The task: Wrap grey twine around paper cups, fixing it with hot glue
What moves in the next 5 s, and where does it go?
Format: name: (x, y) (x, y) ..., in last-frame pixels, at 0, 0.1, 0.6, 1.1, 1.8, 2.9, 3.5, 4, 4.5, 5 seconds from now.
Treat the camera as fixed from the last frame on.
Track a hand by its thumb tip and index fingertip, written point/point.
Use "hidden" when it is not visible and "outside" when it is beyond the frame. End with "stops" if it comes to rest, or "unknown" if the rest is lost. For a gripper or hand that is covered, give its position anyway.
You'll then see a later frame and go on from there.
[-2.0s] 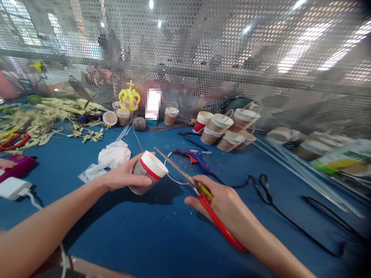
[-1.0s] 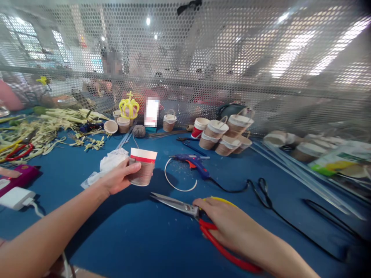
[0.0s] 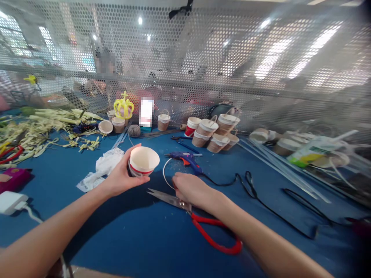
twine-wrapped red and white paper cup: (143, 164) (141, 161) (143, 162) (147, 168) (153, 177) (168, 159) (152, 165) (143, 171) (147, 172) (146, 166)
grey twine strand: (131, 141) (131, 141) (131, 141) (131, 141) (131, 141) (148, 183) (134, 153) (134, 147) stops
left hand: (150, 176)/(141, 144) (148, 174)/(139, 144) (150, 176)/(142, 148) (152, 184)/(147, 151) (159, 194)/(152, 159) (154, 188)/(155, 186) (136, 156)/(140, 153) (145, 164)/(149, 162) (150, 168)/(151, 165) (150, 169)/(150, 164)

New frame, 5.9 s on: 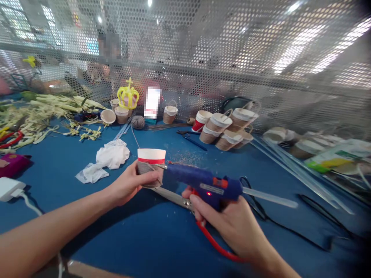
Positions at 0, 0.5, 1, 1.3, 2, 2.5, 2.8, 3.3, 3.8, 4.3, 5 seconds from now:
blue hot glue gun: (209, 187) (204, 196) (203, 196) (203, 194) (206, 193) (207, 193) (205, 195) (212, 190) (212, 187) (215, 188) (215, 186)
left hand: (160, 173)/(158, 166) (163, 180)/(160, 164) (163, 181)/(160, 167) (163, 179)/(160, 165) (162, 179)/(161, 171) (162, 179)/(162, 172) (164, 179)/(164, 169) (160, 179)/(161, 167) (158, 179)/(162, 167) stops
right hand: (191, 191)/(187, 193) (188, 204)/(180, 203) (197, 208)/(178, 202) (207, 204)/(181, 200) (195, 201)/(187, 197) (202, 207)/(187, 199) (201, 211)/(180, 203) (195, 195)/(188, 191) (203, 201)/(189, 195) (198, 200)/(186, 201) (195, 193)/(203, 216)

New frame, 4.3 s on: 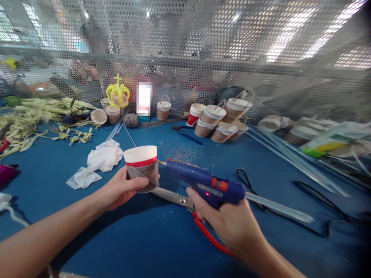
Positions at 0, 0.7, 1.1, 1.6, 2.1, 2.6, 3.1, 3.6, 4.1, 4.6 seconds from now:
twine-wrapped red and white paper cup: (142, 168) (142, 168) (142, 166) (141, 166) (141, 165) (148, 172) (157, 173) (158, 184) (150, 179) (156, 191)
blue hot glue gun: (208, 185) (208, 183) (206, 186) (213, 153) (195, 145) (201, 157) stops
grey twine strand: (130, 137) (130, 137) (130, 137) (130, 137) (130, 137) (130, 137) (130, 137) (130, 137) (164, 177) (174, 166)
left hand: (148, 181)/(155, 166) (147, 182)/(156, 168) (150, 179)/(154, 166) (149, 176)/(152, 163) (150, 178)/(150, 164) (157, 188)/(157, 168) (157, 196)/(147, 151) (150, 196)/(151, 182) (153, 190)/(151, 181) (158, 207)/(153, 197)
right hand: (193, 198)/(181, 199) (189, 191)/(198, 214) (188, 197)/(187, 206) (200, 159)/(202, 162) (192, 149)/(198, 158) (154, 203)/(158, 170) (161, 197)/(161, 170) (162, 208)/(162, 184) (170, 174)/(168, 176) (183, 167)/(167, 171)

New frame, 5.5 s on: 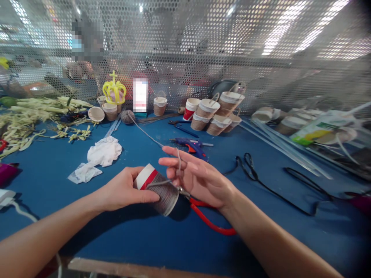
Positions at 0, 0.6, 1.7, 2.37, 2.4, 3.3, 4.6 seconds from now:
twine-wrapped red and white paper cup: (158, 189) (157, 190) (161, 195) (160, 194) (160, 194) (162, 199) (157, 176)
grey twine strand: (173, 152) (168, 155) (168, 154) (171, 153) (171, 153) (171, 158) (148, 146)
left hand: (161, 197)/(159, 187) (161, 201)/(158, 189) (163, 208)/(160, 201) (161, 208)/(159, 200) (161, 207)/(159, 200) (160, 213)/(157, 206) (151, 180)/(158, 180)
right hand: (186, 162)/(168, 147) (174, 158)/(167, 162) (171, 164)/(172, 161) (174, 165)/(174, 162) (174, 165)/(174, 162) (166, 173)/(166, 170) (160, 178)/(159, 166)

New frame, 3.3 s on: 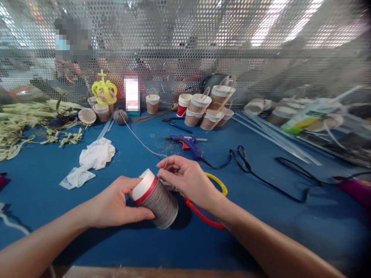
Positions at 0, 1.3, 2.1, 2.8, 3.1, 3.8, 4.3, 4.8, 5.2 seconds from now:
twine-wrapped red and white paper cup: (155, 198) (150, 176) (150, 176) (147, 179) (147, 180) (150, 175) (149, 179) (153, 183) (157, 196)
grey twine strand: (161, 157) (138, 146) (138, 146) (138, 146) (138, 146) (138, 146) (138, 146) (138, 146) (146, 157)
left hand: (154, 213)/(152, 206) (143, 180)/(151, 179) (143, 178)/(145, 186) (145, 174)/(147, 177) (144, 171)/(146, 177) (146, 182)/(149, 175) (146, 176)/(147, 176) (148, 186)/(151, 188) (152, 198)/(155, 199)
right hand: (159, 172)/(159, 169) (153, 178)/(152, 165) (151, 183)/(151, 165) (150, 190)/(148, 168) (149, 191)/(148, 169) (154, 176)/(154, 166) (150, 190)/(150, 168) (157, 171)/(149, 168) (152, 169)/(148, 166)

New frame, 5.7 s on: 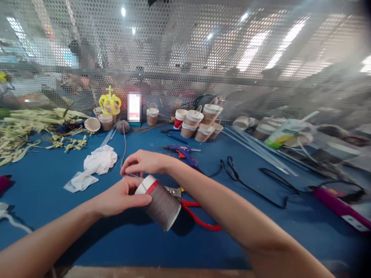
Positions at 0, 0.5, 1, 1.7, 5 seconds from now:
twine-wrapped red and white paper cup: (159, 202) (156, 187) (149, 174) stops
blue hot glue gun: (184, 153) (182, 152) (183, 141) (183, 170) hidden
grey twine strand: (123, 161) (126, 152) stops
left hand: (154, 198)/(155, 200) (151, 187)/(153, 185) (148, 177)/(148, 176) (146, 181)/(148, 179) (145, 183)/(150, 170)
right hand: (127, 172)/(122, 176) (178, 147)/(180, 149) (183, 152)/(183, 149) (174, 181)/(176, 185) unknown

